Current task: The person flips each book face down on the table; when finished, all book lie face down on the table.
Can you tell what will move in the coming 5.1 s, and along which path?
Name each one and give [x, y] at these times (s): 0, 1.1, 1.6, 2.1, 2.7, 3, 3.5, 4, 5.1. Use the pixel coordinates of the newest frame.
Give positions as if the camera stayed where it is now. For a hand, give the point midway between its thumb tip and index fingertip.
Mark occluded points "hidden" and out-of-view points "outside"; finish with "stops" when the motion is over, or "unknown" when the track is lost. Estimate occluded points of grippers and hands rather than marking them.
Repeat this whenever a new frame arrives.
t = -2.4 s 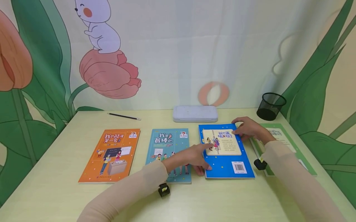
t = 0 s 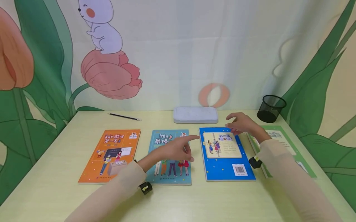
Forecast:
light teal book: [169, 155] [169, 155] [169, 155] [169, 155] [169, 155] [169, 155] [168, 155] [169, 151] [176, 129]
left hand: [195, 146] [174, 165] [174, 168] [174, 169] unknown
right hand: [222, 122] [188, 125] [182, 130] [177, 132] [177, 130] [180, 130] [181, 129] [182, 123] [191, 104]

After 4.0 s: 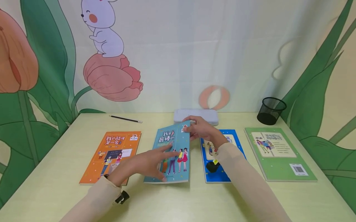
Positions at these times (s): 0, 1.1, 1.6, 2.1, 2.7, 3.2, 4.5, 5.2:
light teal book: [169, 153] [176, 131] [178, 124] [178, 122] [177, 122] [174, 119] [172, 118] [172, 123]
left hand: [175, 161] [183, 144] [176, 137] [172, 132] [166, 127] [161, 121] [155, 116] [156, 122]
right hand: [182, 125] [191, 106] [192, 105] [192, 102] [192, 96] [194, 100] [192, 110] [194, 109]

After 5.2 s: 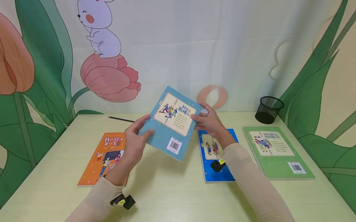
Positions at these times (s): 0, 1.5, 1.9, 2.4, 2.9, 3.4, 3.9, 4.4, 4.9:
light teal book: [171, 123] [168, 155] stops
left hand: [154, 122] [158, 158] [159, 158] [159, 158] [158, 158] [158, 158] [149, 150] [132, 155] [128, 161]
right hand: [192, 109] [182, 131] [182, 132] [182, 132] [183, 132] [184, 133] [182, 129] [167, 122] [148, 125]

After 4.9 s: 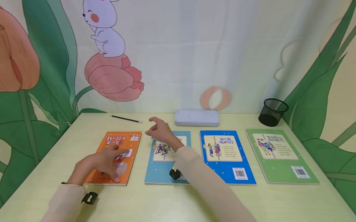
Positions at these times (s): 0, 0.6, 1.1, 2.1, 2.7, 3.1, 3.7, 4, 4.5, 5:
orange book: [113, 157] [113, 157] [113, 157] [113, 157] [113, 157] [113, 157] [112, 155] [114, 151] [120, 140] [127, 128]
left hand: [130, 161] [127, 164] [127, 164] [127, 164] [127, 164] [127, 164] [124, 159] [123, 156] [128, 151] [134, 144]
right hand: [150, 125] [140, 127] [134, 131] [135, 134] [138, 132] [137, 131] [136, 128] [136, 123] [141, 115] [147, 108]

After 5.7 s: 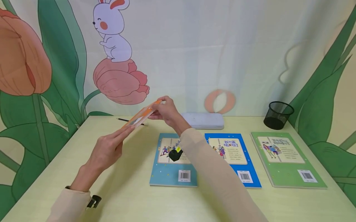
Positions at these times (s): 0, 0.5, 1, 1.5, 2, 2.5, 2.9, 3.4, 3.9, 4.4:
orange book: [137, 120] [136, 117] [134, 115] [132, 113] [131, 113] [134, 115] [135, 116] [136, 119] [139, 123] [139, 128]
left hand: [132, 132] [128, 126] [125, 123] [119, 117] [115, 114] [118, 115] [118, 116] [120, 118] [122, 119] [127, 124]
right hand: [156, 104] [154, 101] [154, 96] [156, 102] [157, 103] [160, 105] [161, 105] [163, 106] stops

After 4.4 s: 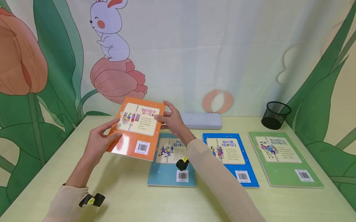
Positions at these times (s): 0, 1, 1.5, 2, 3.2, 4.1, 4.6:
orange book: [137, 128] [134, 138] [130, 143] [126, 148] [121, 156] stops
left hand: [124, 124] [126, 141] [123, 146] [118, 151] [114, 158] stops
right hand: [160, 108] [157, 116] [155, 122] [152, 127] [148, 134] stops

